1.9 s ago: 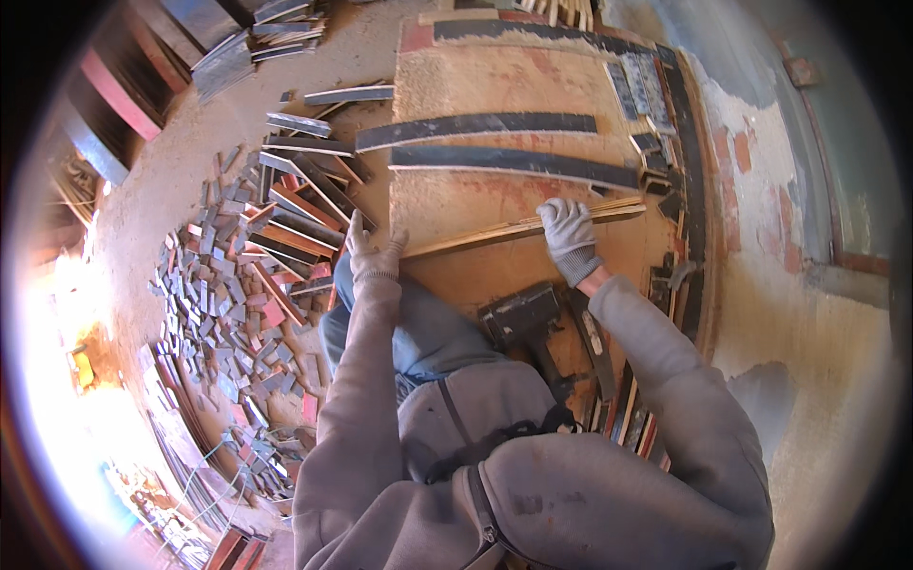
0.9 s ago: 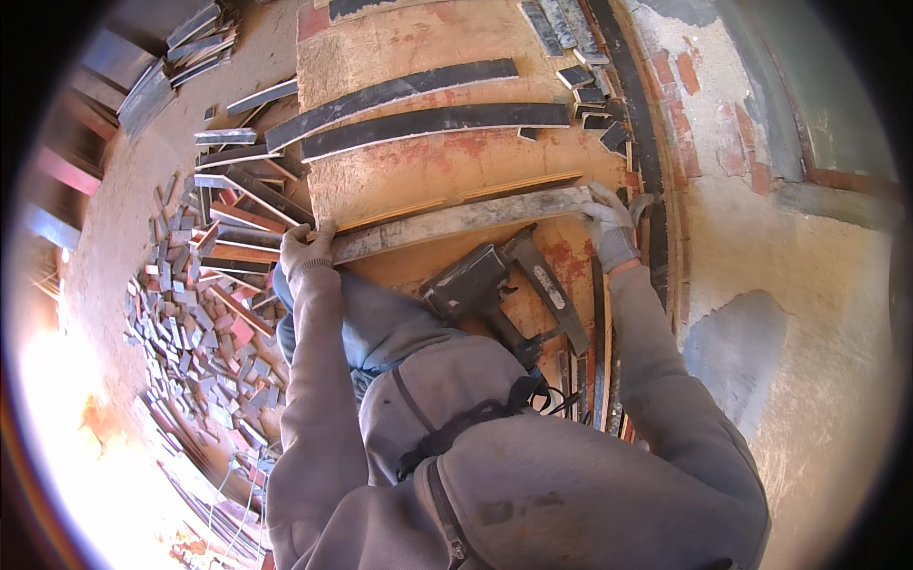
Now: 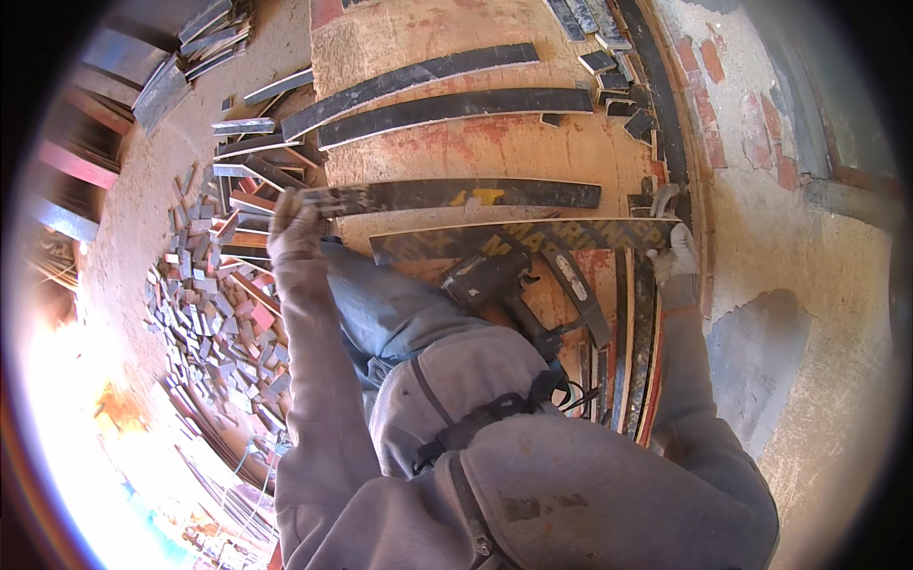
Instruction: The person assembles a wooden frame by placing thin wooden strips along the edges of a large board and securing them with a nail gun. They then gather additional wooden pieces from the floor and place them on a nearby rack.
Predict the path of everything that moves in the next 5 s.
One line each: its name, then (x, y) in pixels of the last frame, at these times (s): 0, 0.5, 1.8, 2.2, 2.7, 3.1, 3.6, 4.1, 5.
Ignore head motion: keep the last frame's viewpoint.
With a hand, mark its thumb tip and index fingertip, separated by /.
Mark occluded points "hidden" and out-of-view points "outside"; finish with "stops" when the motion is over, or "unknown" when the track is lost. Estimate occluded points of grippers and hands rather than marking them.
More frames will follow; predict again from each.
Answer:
dark plywood strip with yellow lettering: (525, 237) (570, 319) (472, 198) (460, 200) (469, 206) (472, 206) (465, 210) (491, 206) (482, 200)
dark plywood strip with yellow patch: (449, 194) (415, 53) hidden hidden (469, 188) (472, 189) (464, 192) (493, 185) (512, 180)
left hand: (307, 206)/(292, 190) (484, 114)/(469, 83) (323, 220)/(311, 219) (322, 221)/(318, 221) (318, 227)/(316, 225) (318, 229)/(318, 226) (319, 229)/(302, 228) (502, 218)/(494, 181) (509, 189)/(505, 186)
right hand: (681, 224)/(670, 217) (695, 204)/(681, 190) (625, 175)/(616, 170) (599, 175)/(596, 170) (595, 185)/(598, 179) (594, 185)/(596, 184) (594, 185)/(598, 185) (594, 185)/(598, 188) (531, 306)/(565, 264)

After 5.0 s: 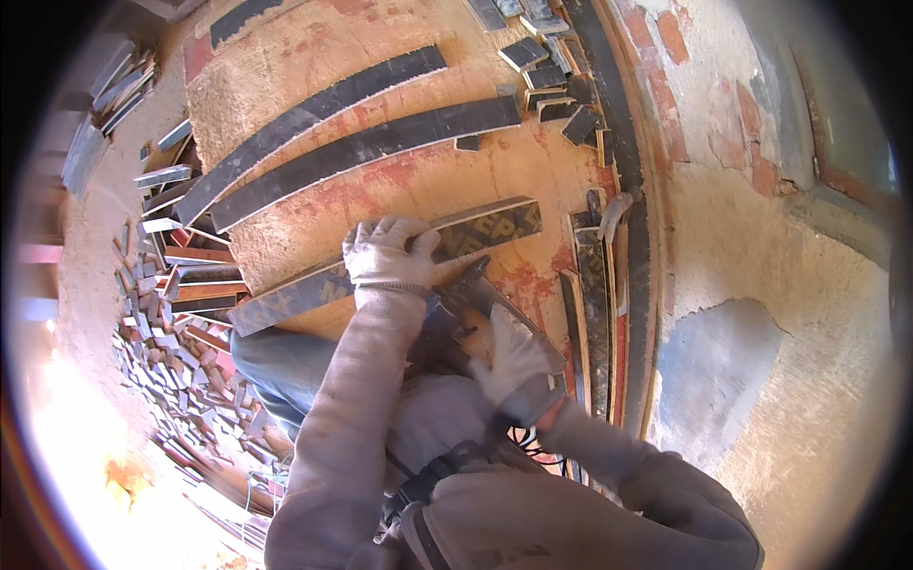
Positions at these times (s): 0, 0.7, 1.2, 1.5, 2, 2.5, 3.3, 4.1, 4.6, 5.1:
nail gun: (454, 321) (609, 309) (617, 262) (622, 261) (596, 260) (555, 261) (528, 275) (549, 291) (546, 290) (505, 297)
dark plywood strip with yellow lettering: (399, 256) (393, 264) (389, 267) (387, 264) (378, 267) (370, 271) (367, 268) (433, 250) (431, 248) (424, 249)
dark plywood strip with yellow patch: (431, 225) (439, 222) (436, 224) (432, 223) (437, 221) (435, 221) (363, 248) (429, 223) stops
left hand: (429, 237)/(423, 234) (431, 233)/(422, 231) (431, 235)/(422, 235) (430, 235)/(423, 232) (434, 233)/(425, 229) (421, 231)/(417, 226) (262, 268)/(239, 266) (295, 279)/(298, 282) (296, 278)/(299, 281) (308, 278)/(309, 283)
right hand: (473, 356)/(504, 306) (583, 349)/(580, 338) (601, 308)/(614, 323) (602, 310)/(614, 326) (580, 311)/(578, 329) (543, 311)/(543, 330) (518, 325)/(525, 346) (533, 340)/(544, 361) (521, 333)/(523, 349) (487, 345)/(493, 355)

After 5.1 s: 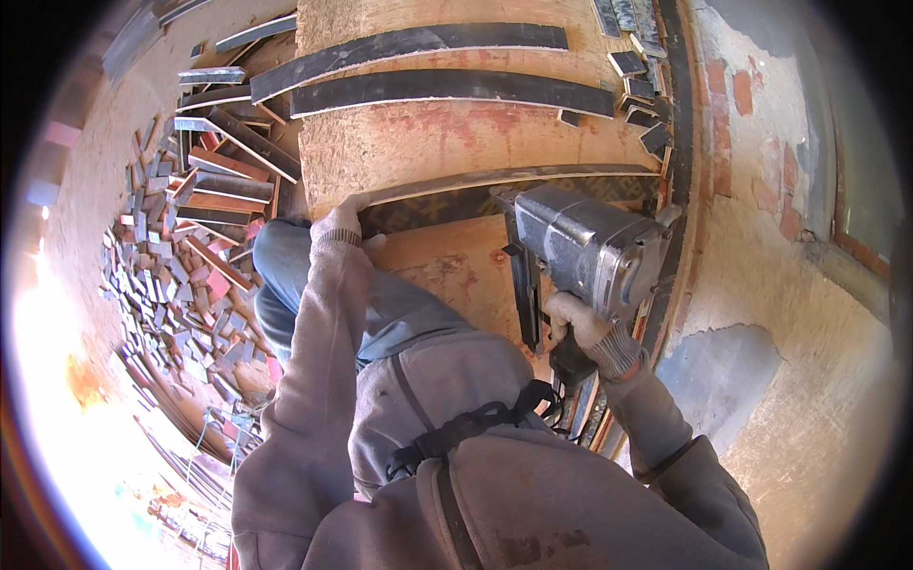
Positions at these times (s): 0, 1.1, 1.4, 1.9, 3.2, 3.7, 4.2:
nail gun: (575, 256) (565, 264) (544, 265) (536, 263) (496, 290) stops
dark plywood strip with yellow lettering: (492, 201) (547, 192) (553, 190) (556, 186) (212, 209) stops
dark plywood strip with yellow patch: (496, 175) (545, 177) (551, 175) (553, 171) (207, 205) stops
long black plywood strip: (454, 85) (454, 85) (454, 85) (454, 85) (439, 84) (425, 163) (445, 174)
left hand: (367, 195)/(360, 204) (431, 244)/(410, 217) (436, 246)/(414, 219) (423, 215)/(422, 222) (248, 227)/(229, 219) (300, 146)/(281, 139) (309, 181)/(291, 164)
right hand: (547, 298)/(549, 310) (536, 314)/(539, 319) (518, 317)/(520, 312) (509, 321)/(513, 323) (523, 100)/(532, 75) (518, 153)/(523, 130) (549, 101)/(556, 88)

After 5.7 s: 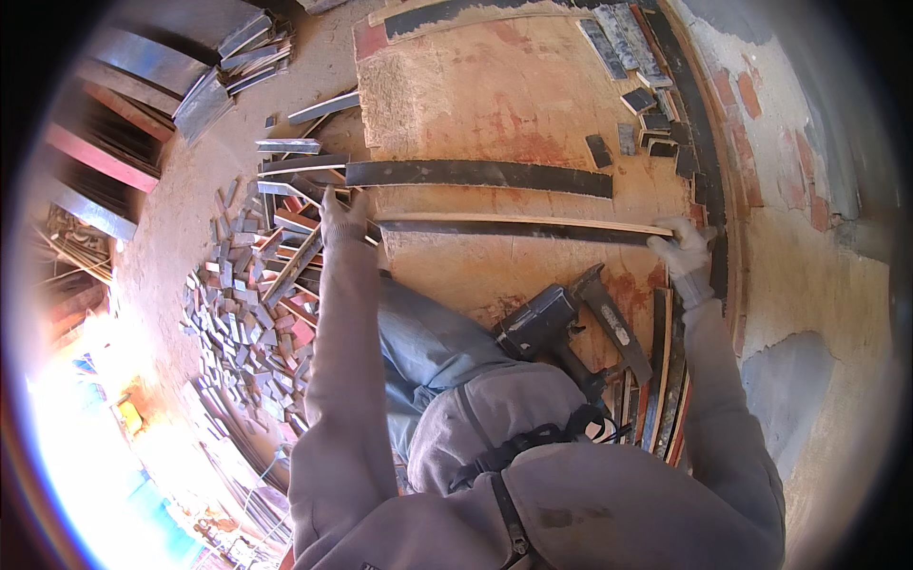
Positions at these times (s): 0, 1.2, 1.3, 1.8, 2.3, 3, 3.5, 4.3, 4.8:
long black plywood strip: (522, 228) (517, 203) (516, 201) (514, 221) (514, 254) (515, 260) (512, 259) (518, 256) (532, 251)
long scuffed black plywood strip: (478, 174) hidden hidden hidden (511, 238) (512, 243) (509, 240) (515, 240) (534, 236)
left hand: (361, 197)/(327, 188) (357, 217)/(361, 224) (357, 216)/(362, 223) (374, 243)/(365, 240) (370, 267)/(364, 262) (372, 276)/(366, 270) (379, 274)/(371, 269) (370, 273)/(360, 264) (538, 259)/(526, 234)
right hand: (651, 237)/(655, 221) (653, 179)/(647, 173) (650, 178)/(644, 174) (642, 199)/(643, 195) (639, 235)/(643, 225) (643, 235)/(645, 229) (648, 232)/(653, 228) (636, 232)/(646, 230) (634, 232)/(647, 234)

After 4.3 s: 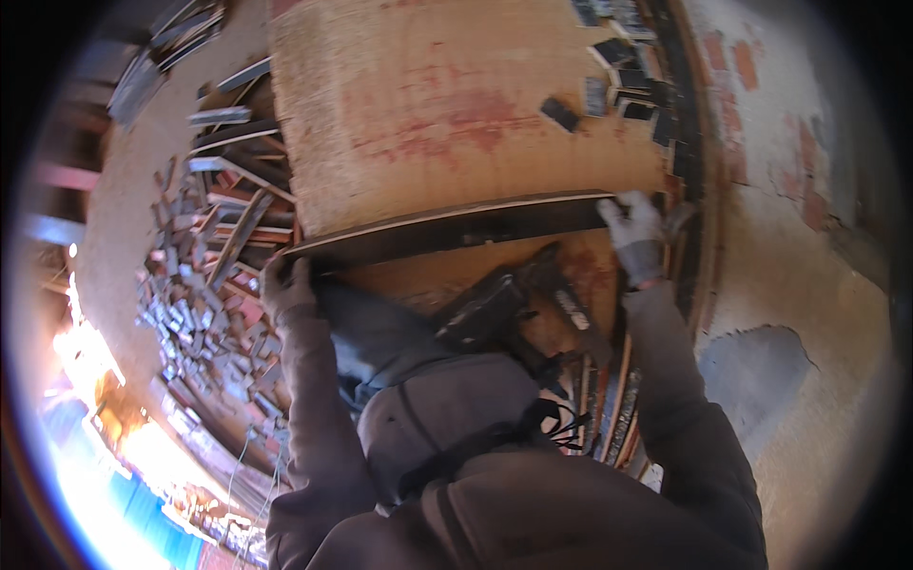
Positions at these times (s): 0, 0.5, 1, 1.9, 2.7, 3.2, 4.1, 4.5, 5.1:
nail gun: (496, 308) (496, 308) (496, 308) (658, 313) (683, 258) (669, 258) (613, 269) (615, 273) (604, 290)
long black plywood strip: (459, 231) (473, 229) (475, 227) (457, 226) (451, 230) (450, 229) (454, 225) (452, 216) (510, 233)
long scuffed black plywood strip: (456, 209) (479, 207) (483, 205) hidden (489, 202) (485, 200) (452, 204) (450, 196) (509, 207)
left hand: (298, 260)/(287, 250) (481, 238)/(467, 209) (473, 217)/(465, 215) (474, 211)/(463, 208) (478, 212)/(464, 212) (478, 211)/(465, 210) (306, 227)/(286, 233) (301, 228)/(290, 242) (374, 241)/(381, 246)
right hand: (600, 203)/(612, 200) (597, 203)/(612, 205) (598, 200)/(605, 202) (628, 349)/(627, 334) (662, 295)/(654, 296) (652, 299)/(638, 288) (602, 298)/(599, 322) (591, 302)/(590, 329) (586, 325)/(588, 351)

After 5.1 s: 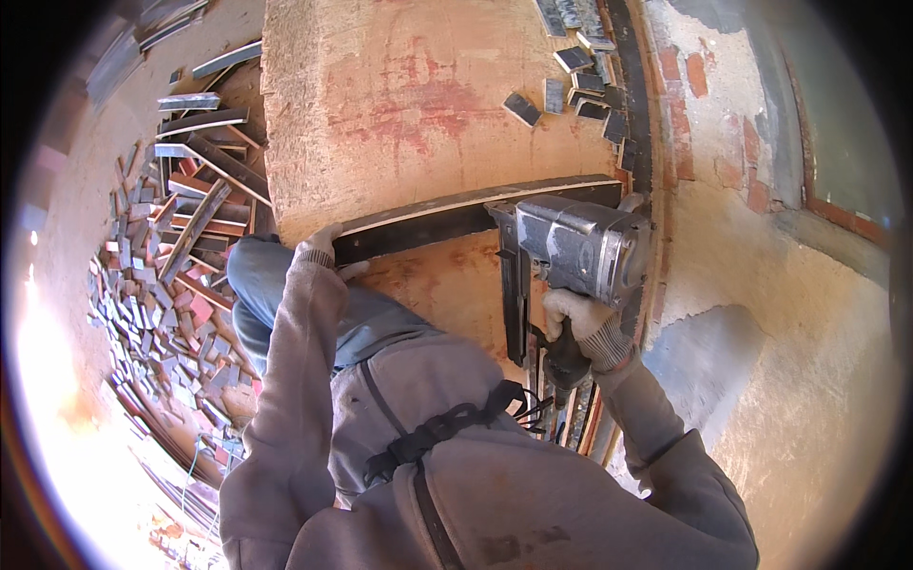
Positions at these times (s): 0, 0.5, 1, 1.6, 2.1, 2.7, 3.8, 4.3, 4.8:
nail gun: (565, 256) (573, 261) (516, 261) (493, 270) (482, 272) (568, 259) (558, 263) (509, 254) (475, 258)
long black plywood strip: (468, 221) (473, 213) (466, 215) (476, 204) (482, 198) (475, 208) (328, 222) (136, 188) (136, 188)
long scuffed black plywood strip: (468, 197) (471, 190) (462, 197) (469, 191) (474, 186) (467, 188) (311, 204) (139, 178) (139, 178)
left hand: (336, 224)/(341, 230) (344, 227)/(348, 230) (371, 274)/(371, 247) (401, 252)/(392, 242) (400, 239)/(397, 233) (391, 260)/(374, 241) (223, 284)/(228, 273) (235, 287)/(258, 279) (262, 328)/(273, 340)
right hand: (546, 296)/(550, 322) (547, 297)/(549, 321) (494, 305)/(498, 321) (479, 311)/(485, 338) (467, 319)/(471, 339) (542, 303)/(543, 321) (550, 282)/(562, 264) (502, 281)/(538, 249) (460, 284)/(482, 247)

